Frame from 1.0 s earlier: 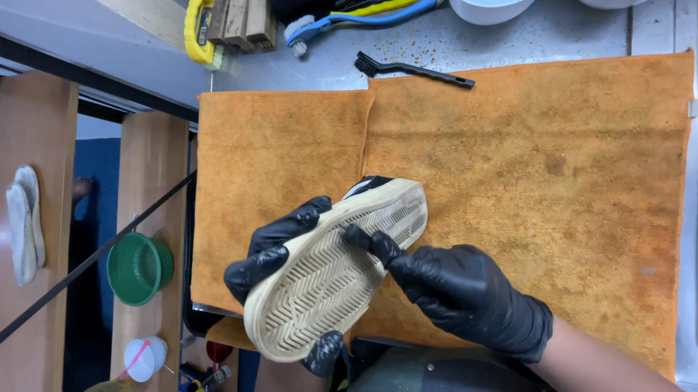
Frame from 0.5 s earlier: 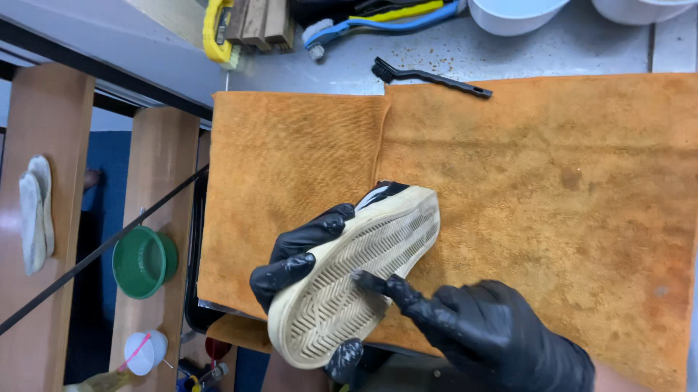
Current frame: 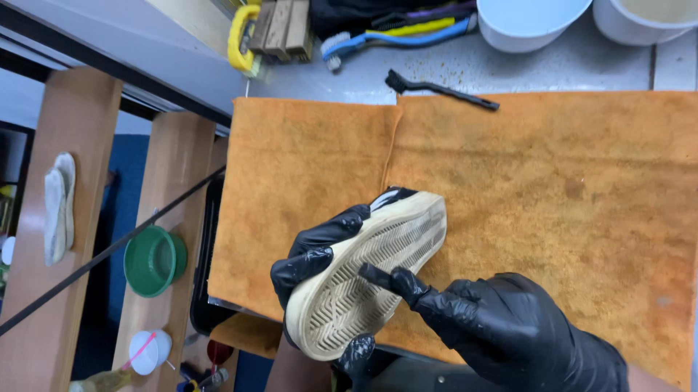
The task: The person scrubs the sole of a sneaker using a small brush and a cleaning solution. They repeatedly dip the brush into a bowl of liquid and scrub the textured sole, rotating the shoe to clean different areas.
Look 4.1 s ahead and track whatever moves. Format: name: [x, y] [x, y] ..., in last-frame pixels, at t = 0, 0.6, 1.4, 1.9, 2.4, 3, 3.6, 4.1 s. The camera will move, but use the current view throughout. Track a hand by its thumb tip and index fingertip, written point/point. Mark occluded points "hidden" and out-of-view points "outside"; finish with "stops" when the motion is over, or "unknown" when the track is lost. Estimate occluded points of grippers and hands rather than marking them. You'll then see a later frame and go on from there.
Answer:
black and white sneaker with cream sole: [365, 272] [368, 267] [368, 247] hidden hidden [357, 254] [355, 263] [363, 260]
small black scrubbing brush: [385, 280] [372, 289] outside outside [437, 242] [400, 250] [391, 277] [410, 234]
left hand: [363, 350]/[325, 265] [357, 372]/[324, 280] [390, 273]/[392, 247] unknown
right hand: [437, 320]/[414, 294] [424, 348]/[397, 300] outside outside [453, 223]/[455, 214] [419, 213]/[435, 205] [411, 248]/[425, 235] [425, 210]/[445, 208]

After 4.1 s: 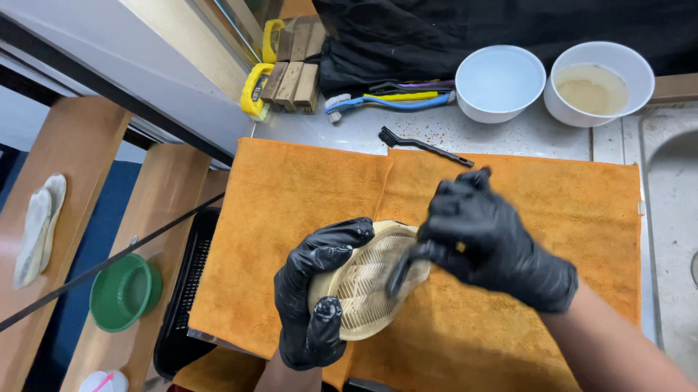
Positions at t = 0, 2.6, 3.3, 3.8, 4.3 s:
black and white sneaker with cream sole: [369, 280] hidden [387, 314] [374, 295] [363, 286]
small black scrubbing brush: [401, 267] [418, 369] [433, 369] [426, 301] [389, 316]
right hand: [415, 246]/[431, 246] [437, 341]/[442, 343] [444, 344]/[459, 338] [453, 323]/[433, 298] [433, 349]/[419, 332]

